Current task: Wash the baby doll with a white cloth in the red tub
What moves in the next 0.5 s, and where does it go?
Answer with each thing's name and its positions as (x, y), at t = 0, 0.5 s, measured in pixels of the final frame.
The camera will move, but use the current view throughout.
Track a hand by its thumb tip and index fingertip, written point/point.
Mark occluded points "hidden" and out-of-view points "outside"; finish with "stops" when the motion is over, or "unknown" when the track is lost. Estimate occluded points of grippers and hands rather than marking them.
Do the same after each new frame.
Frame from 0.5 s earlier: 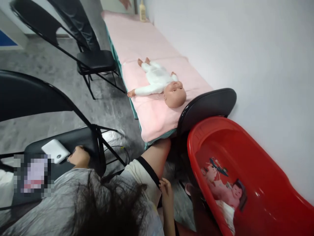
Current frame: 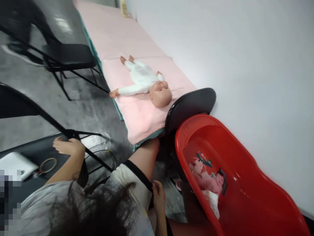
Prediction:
left hand: (75, 141)/(66, 139) (132, 100)/(133, 96)

